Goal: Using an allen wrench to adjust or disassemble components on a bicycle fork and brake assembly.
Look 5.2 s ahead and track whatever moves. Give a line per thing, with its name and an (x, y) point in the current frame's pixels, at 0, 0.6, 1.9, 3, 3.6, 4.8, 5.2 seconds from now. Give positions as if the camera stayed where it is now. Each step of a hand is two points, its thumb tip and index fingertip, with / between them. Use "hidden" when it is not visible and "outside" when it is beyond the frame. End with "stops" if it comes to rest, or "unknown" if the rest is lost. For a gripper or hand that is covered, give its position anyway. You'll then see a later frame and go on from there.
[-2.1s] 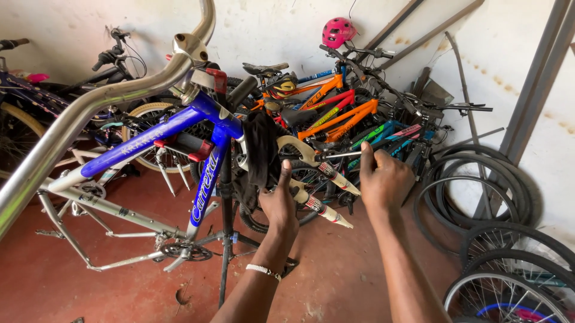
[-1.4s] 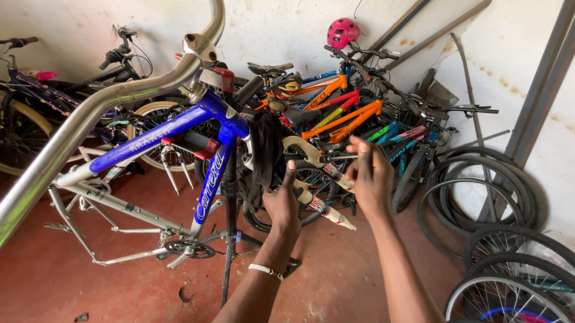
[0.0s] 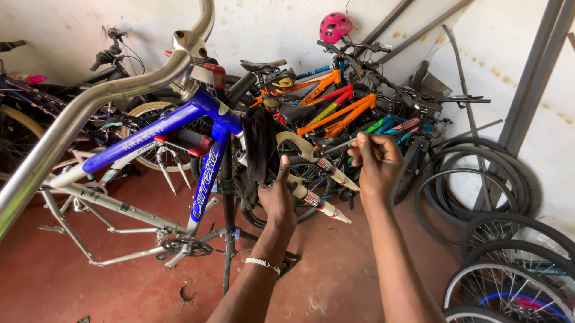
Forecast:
silver allen wrench: (341, 146) (342, 154) (338, 151) (343, 176) (329, 164) hidden hidden
left hand: (285, 152)/(261, 177) (286, 153)/(270, 172) (285, 155)/(268, 171) (287, 157)/(271, 167) (284, 155)/(266, 166) (287, 157)/(274, 166) (286, 157)/(272, 167)
right hand: (363, 136)/(364, 139) (355, 145)/(361, 143) (359, 133)/(345, 147) (362, 148)/(356, 152) (329, 155)/(329, 154) (341, 154)/(333, 157) (323, 160)/(327, 163)

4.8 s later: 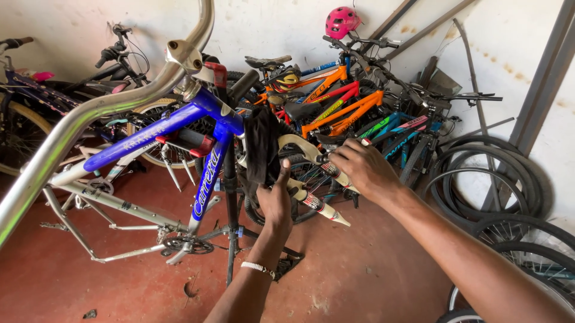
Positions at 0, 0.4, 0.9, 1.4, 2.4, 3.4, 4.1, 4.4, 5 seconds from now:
silver allen wrench: hidden hidden hidden hidden (327, 140) hidden hidden (344, 140) (340, 154)
left hand: (286, 160)/(273, 168) (285, 160)/(272, 170) (286, 162)/(277, 173) (286, 162)/(274, 171) (285, 165)/(270, 169) (281, 169)/(276, 181) (284, 169)/(279, 176) (290, 163)/(277, 168) (290, 158)/(275, 166)
right hand: (343, 158)/(335, 160) (324, 164)/(328, 166) (321, 155)/(323, 160) (315, 174)/(321, 164) (321, 154)/(339, 152) (329, 171)/(325, 155) (320, 176)/(337, 166) (341, 157)/(342, 159) (339, 165)/(330, 165)

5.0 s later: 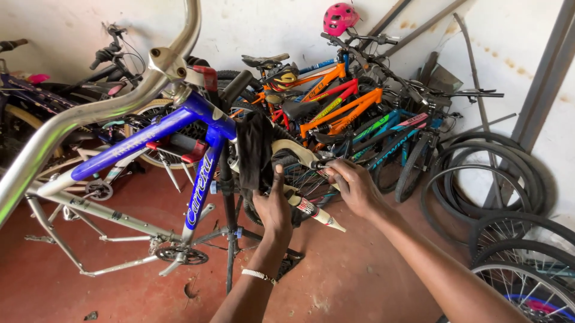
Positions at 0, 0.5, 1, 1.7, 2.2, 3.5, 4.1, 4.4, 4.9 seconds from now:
silver allen wrench: (331, 160) (324, 160) (319, 161) (319, 163) (335, 164) hidden (299, 256) (296, 238) (281, 238)
metal V-brake arm: (327, 156) (327, 156) (327, 156) (327, 156) (327, 156) (287, 221) (300, 222) (302, 222) (286, 233)
black cloth rag: (253, 154) (252, 154) (250, 156) (247, 156) (248, 156) (250, 166) (258, 186) (263, 200) (263, 183)
left hand: (279, 165)/(266, 172) (278, 160)/(268, 168) (276, 164)/(267, 172) (275, 167)/(266, 175) (271, 171)/(264, 180) (234, 194)/(257, 217) (251, 209)/(259, 213) (257, 186)/(256, 178) (269, 189)/(271, 185)
right hand: (330, 171)/(321, 172) (336, 167)/(329, 166) (326, 164)/(331, 165) (310, 169)/(322, 180) (351, 154)/(344, 176) (299, 222)/(298, 234) (304, 224)/(302, 220) (302, 220)/(303, 216) (292, 217)/(293, 213)

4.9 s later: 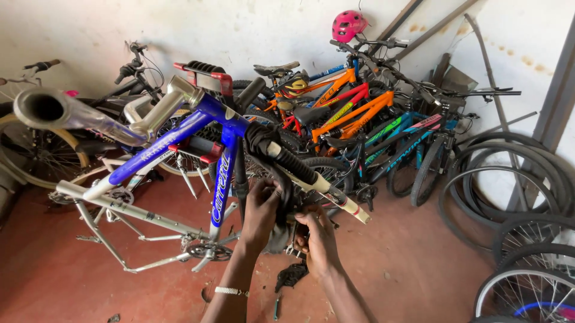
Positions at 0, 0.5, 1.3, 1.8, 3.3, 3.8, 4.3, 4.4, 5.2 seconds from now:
silver allen wrench: (293, 237) (288, 247) (303, 244) hidden (297, 228) hidden hidden hidden hidden
metal V-brake arm: (297, 231) (295, 225) (301, 224) (302, 234) (322, 207) (302, 208) (300, 213) (296, 212) (291, 203)
black cloth rag: (275, 184) (272, 184) (267, 202) (278, 208) (277, 182) (277, 175) (277, 172) (278, 176) (274, 185)
left hand: (280, 190)/(282, 186) (288, 202)/(289, 193) (269, 210)/(276, 208) (278, 206)/(291, 202) (272, 172)/(272, 184) (286, 183)/(299, 184) (280, 178)/(289, 180) (285, 184)/(294, 182) (277, 177)/(280, 182)
right hand: (303, 217)/(304, 213) (296, 221)/(291, 219) (303, 226)/(305, 226) (306, 201)/(299, 207) (327, 175)/(310, 190) (313, 180)/(307, 184) (313, 186)/(307, 191) (312, 186)/(306, 191) (292, 195)/(293, 203)

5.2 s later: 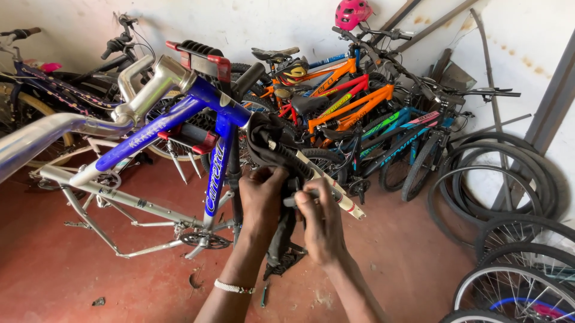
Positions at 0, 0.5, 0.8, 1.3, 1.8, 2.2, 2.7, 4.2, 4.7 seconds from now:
silver allen wrench: hidden (302, 232) (303, 238) (329, 210) (314, 220) (318, 215) (316, 218) hidden (295, 186)
metal V-brake arm: (301, 201) (332, 219) (331, 218) (307, 212) (287, 221) (300, 220) (284, 222) (288, 204) (290, 200)
black cloth rag: (280, 179) (279, 184) (283, 185) (283, 189) (274, 187) (269, 199) (266, 196) (264, 181) (264, 173)
left hand: (285, 172)/(287, 177) (271, 192)/(279, 186) (288, 198)/(298, 189) (286, 188)/(286, 197) (276, 194)/(281, 209) (257, 191)/(292, 180) (263, 187)/(284, 177) (284, 178)/(303, 176) (284, 169)/(300, 169)
right hand: (301, 192)/(301, 200) (344, 186)/(335, 190) (340, 185)/(328, 195) (330, 187)/(316, 193) (308, 199)/(306, 202) (318, 187)/(310, 194) (340, 180)/(324, 191) (290, 202)/(294, 207) (299, 189)/(299, 199)

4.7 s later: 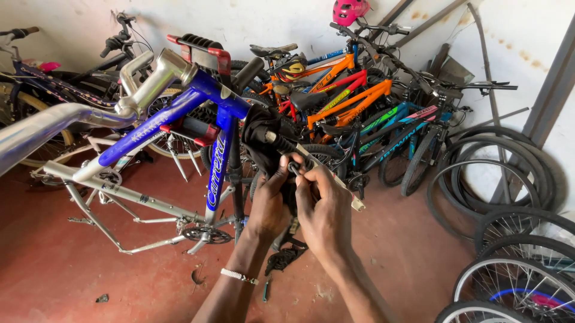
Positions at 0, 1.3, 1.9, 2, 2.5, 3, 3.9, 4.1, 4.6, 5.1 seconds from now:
silver allen wrench: (297, 174) (291, 177) (335, 183) (336, 184) (341, 190) (333, 181) (343, 176) (329, 181) (344, 192) hidden
metal V-brake arm: (292, 188) (288, 185) (296, 199) (299, 202) (299, 208) (275, 206) (289, 202) (297, 196) (285, 205) (286, 243)
black cloth rag: (266, 161) (261, 160) (268, 169) (271, 170) (281, 187) (298, 200) (303, 195) (287, 183) (302, 201) (288, 188)
left hand: (285, 158)/(302, 158) (277, 160)/(292, 159) (276, 163)/(289, 157) (277, 163)/(292, 158) (290, 185)/(299, 160) (278, 184)/(288, 167) (283, 200)/(287, 197) (306, 198)/(304, 209) (283, 211)/(285, 221) (283, 239)/(293, 255)
right hand: (301, 177)/(301, 187) (296, 187)/(294, 190) (326, 188)/(330, 195) (317, 209)/(314, 205) (330, 202)/(324, 201) (330, 187)/(330, 201) (325, 175)/(329, 179) (311, 176)/(310, 183) (330, 193)/(330, 201) (325, 208)/(322, 201)

